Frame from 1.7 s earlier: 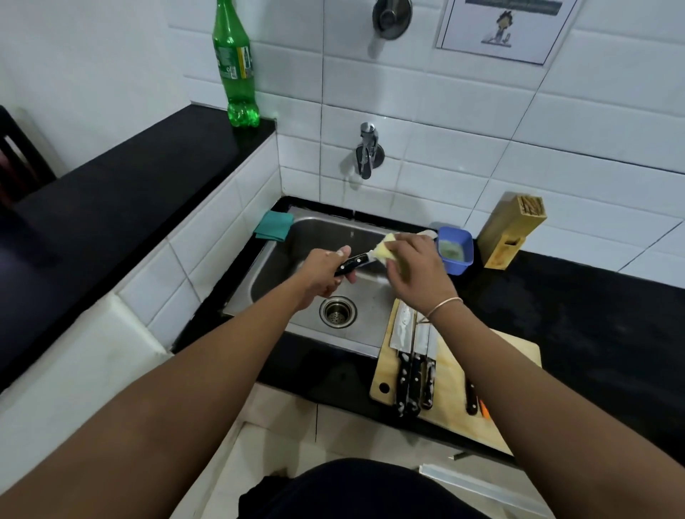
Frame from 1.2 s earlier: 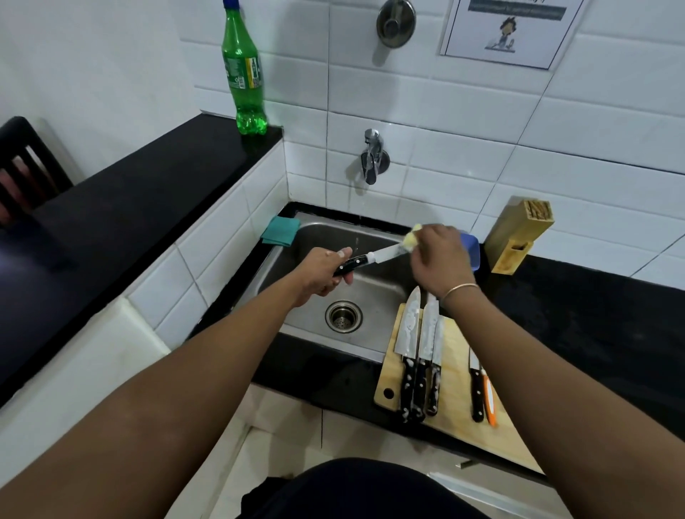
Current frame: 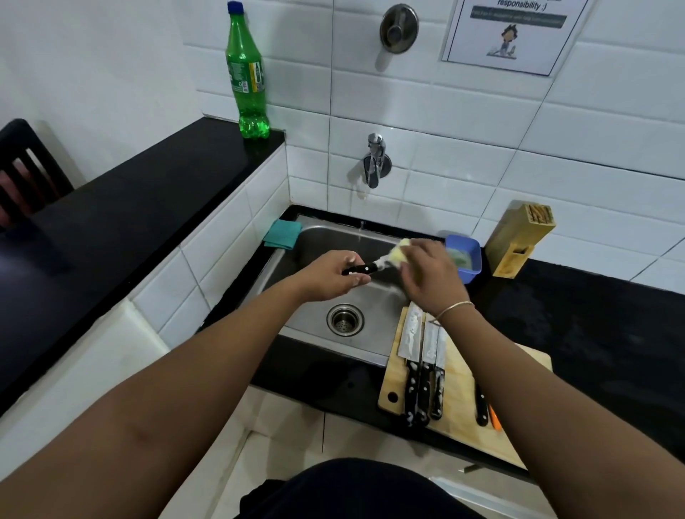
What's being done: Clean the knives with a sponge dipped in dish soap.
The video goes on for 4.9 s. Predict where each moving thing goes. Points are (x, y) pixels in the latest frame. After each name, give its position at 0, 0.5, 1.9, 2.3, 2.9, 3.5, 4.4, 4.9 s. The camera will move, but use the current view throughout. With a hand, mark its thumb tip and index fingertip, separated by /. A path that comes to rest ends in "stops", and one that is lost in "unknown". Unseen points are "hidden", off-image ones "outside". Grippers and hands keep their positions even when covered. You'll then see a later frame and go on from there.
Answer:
yellow sponge: (399, 253) (420, 245) (379, 300) (394, 302) (382, 298) (393, 295) (418, 303) (483, 330)
long black-handled knife: (378, 265) (383, 263) (389, 227) (390, 237) (375, 246) (383, 252) (390, 295) (443, 341)
left hand: (368, 279)/(362, 278) (367, 280)/(360, 278) (380, 246)/(395, 258) (394, 252)/(394, 256) (384, 257)/(394, 264) (395, 274)/(393, 275) (387, 298)/(398, 313) (440, 359)/(431, 361)
right hand: (407, 264)/(407, 251) (426, 250)/(429, 242) (381, 283)/(386, 275) (393, 285)/(390, 287) (382, 306)/(382, 289) (389, 307)/(391, 290) (418, 310)/(419, 297) (482, 328)/(488, 321)

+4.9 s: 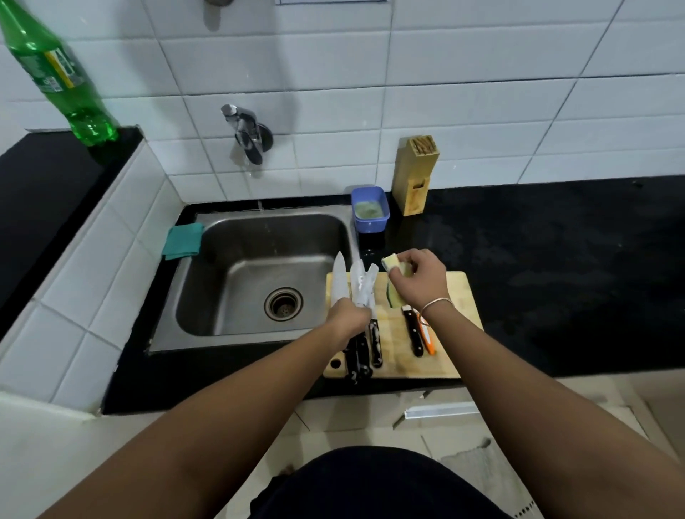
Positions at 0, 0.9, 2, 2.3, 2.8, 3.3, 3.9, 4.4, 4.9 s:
yellow sponge: (395, 272) (410, 273) (331, 228) (282, 218) (294, 214) (300, 219) (306, 243) (270, 253) (299, 237)
long black-handled knife: (365, 294) (390, 309) (383, 327) stops
small black-handled knife: (412, 324) (412, 324) (309, 268) (255, 221) (246, 174) (250, 191) (291, 258) (289, 239) (280, 244)
left hand: (367, 312)/(361, 316) (397, 322)/(389, 309) (307, 265)/(311, 276) (254, 222)/(260, 226) (249, 179)/(258, 177) (256, 191)/(264, 194) (276, 251)/(298, 271) (240, 225)/(281, 254) (247, 221)/(284, 260)
right hand: (393, 270)/(397, 262) (408, 270)/(409, 260) (327, 222)/(329, 213) (279, 215)/(282, 206) (292, 210)/(295, 202) (299, 214)/(301, 206) (302, 241)/(302, 232) (284, 267)/(273, 252) (301, 245)/(299, 232)

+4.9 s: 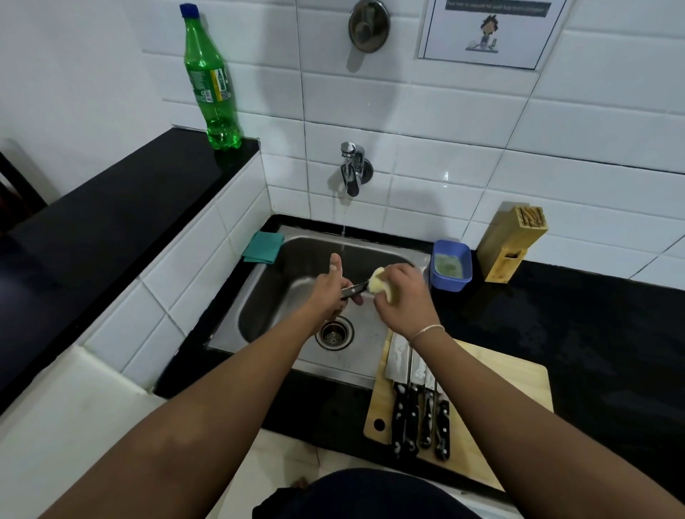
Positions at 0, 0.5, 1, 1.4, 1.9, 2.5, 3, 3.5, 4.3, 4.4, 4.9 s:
yellow sponge: (380, 284) (380, 273) (376, 274) (365, 284) (399, 263) (372, 282) (375, 277) (382, 308) (384, 289) (380, 302) (389, 307)
small black-handled knife: (362, 288) (362, 280) (357, 283) (352, 290) (368, 277) (354, 290) (389, 261) (385, 257) (388, 260) (384, 264) (383, 308)
left hand: (335, 256)/(358, 301) (343, 253)/(358, 295) (338, 257)/(352, 300) (343, 259)/(352, 296) (357, 282)/(349, 295) (345, 255)/(359, 288) (353, 253)/(374, 279) (383, 264)/(393, 271) (379, 270)/(394, 266) (378, 274)/(390, 270) (371, 292)/(394, 314)
right hand: (380, 292)/(381, 279) (391, 278)/(392, 268) (385, 285)/(384, 274) (369, 295)/(368, 280) (397, 273)/(399, 259) (380, 288)/(381, 273) (376, 287)/(380, 271) (384, 289)/(387, 289) (382, 303)/(387, 288) (381, 316)/(383, 299) (391, 313)/(394, 300)

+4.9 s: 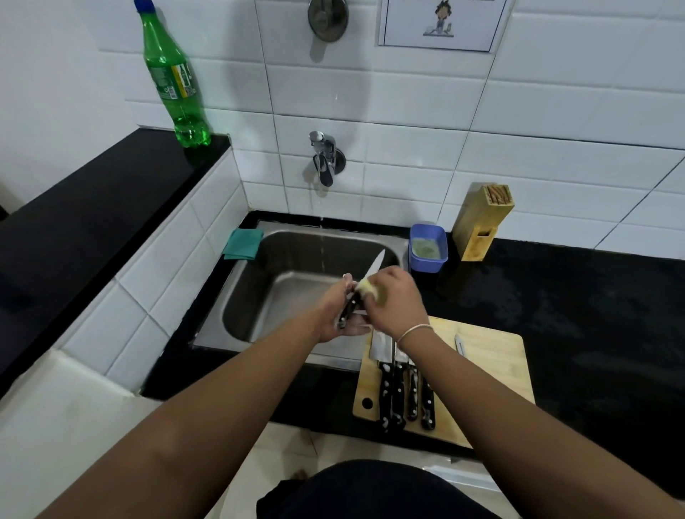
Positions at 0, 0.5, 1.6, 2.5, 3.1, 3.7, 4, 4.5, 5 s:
yellow sponge: (368, 289) (400, 311) (485, 338) (376, 253) (347, 240) (367, 248) (379, 262) (383, 264) (363, 270)
small black-handled knife: (361, 289) (381, 311) (467, 386) (443, 388) stops
orange-and-white-handled knife: (460, 347) (460, 347) (460, 347) (332, 254) (315, 184) (340, 236) (360, 268) (370, 270) (352, 271)
left hand: (350, 276)/(374, 296) (379, 316)/(387, 316) (484, 385)/(465, 384) (334, 258)/(336, 265) (314, 193)/(322, 191) (349, 244)/(350, 250) (355, 279)/(366, 291) (353, 247)/(368, 288) (343, 239)/(358, 282)
right hand: (370, 294)/(373, 282) (394, 300)/(393, 292) (483, 325)/(484, 318) (375, 246)/(380, 239) (344, 241)/(351, 234) (365, 242)/(369, 236) (378, 257)/(381, 250) (383, 271)/(385, 257) (377, 282)/(372, 266)

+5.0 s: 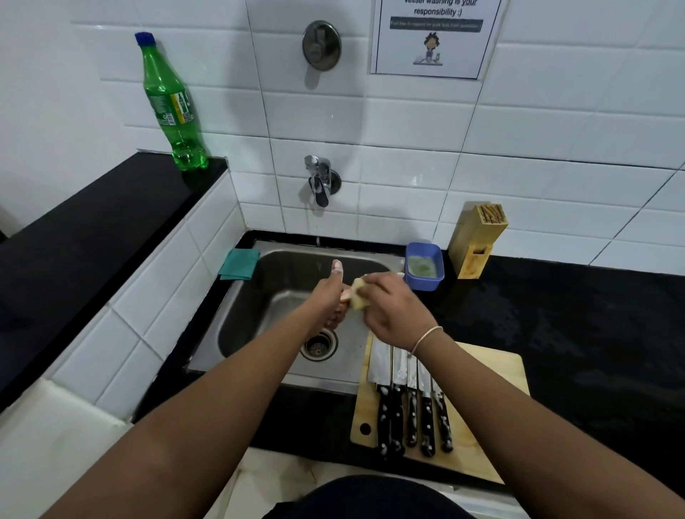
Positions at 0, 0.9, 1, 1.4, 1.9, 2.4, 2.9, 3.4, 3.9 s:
yellow sponge: (359, 292) (369, 279) (381, 276) (387, 277) (385, 270) (368, 270) (359, 274) (360, 274) (359, 303)
orange-and-white-handled knife: (347, 295) (352, 286) (358, 284) (353, 289) (360, 287) (354, 283) (347, 288) (368, 267) (359, 261)
left hand: (338, 261)/(354, 303) (339, 266)/(352, 306) (340, 271)/(349, 307) (338, 279)/(343, 311) (347, 291)/(344, 300) (345, 285)/(350, 295) (337, 255)/(352, 291) (336, 252)/(360, 283) (353, 273)/(371, 274)
right hand: (373, 303)/(367, 287) (379, 294)/(373, 280) (389, 289)/(384, 274) (394, 288)/(390, 275) (388, 279)/(388, 275) (375, 282)/(372, 273) (363, 286)/(364, 275) (359, 289)/(361, 276) (355, 305)/(357, 291)

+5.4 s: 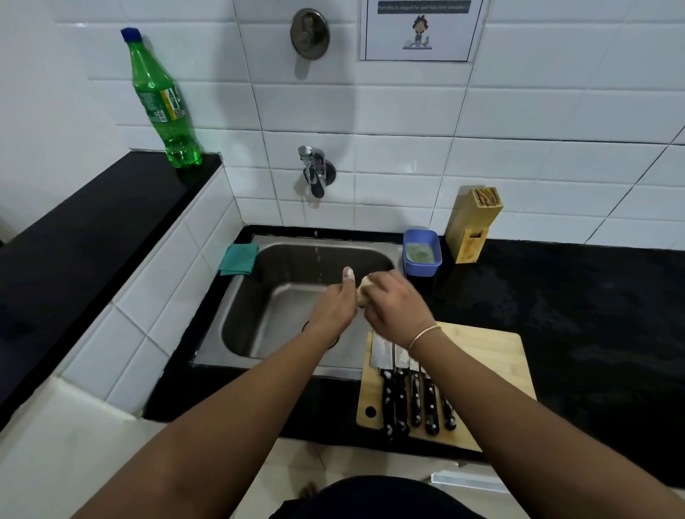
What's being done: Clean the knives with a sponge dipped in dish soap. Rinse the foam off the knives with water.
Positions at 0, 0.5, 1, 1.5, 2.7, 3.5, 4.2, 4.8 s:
yellow sponge: (364, 290) (381, 289) (434, 322) (472, 378) hidden hidden hidden hidden
orange-and-white-handled knife: (356, 292) (368, 289) (379, 303) (412, 316) (316, 215) stops
left hand: (348, 267)/(363, 304) (367, 282)/(353, 304) (368, 303)/(365, 306) (406, 318)/(409, 320) (320, 197)/(325, 191) (318, 188)/(318, 191) (303, 180)/(306, 188) (303, 173)/(303, 186)
right hand: (378, 299)/(376, 289) (387, 292)/(383, 278) (430, 315)/(435, 307) (459, 340)/(464, 321) (316, 237)/(316, 237) (312, 234)/(310, 233) (306, 231)/(303, 232) (310, 236)/(308, 235)

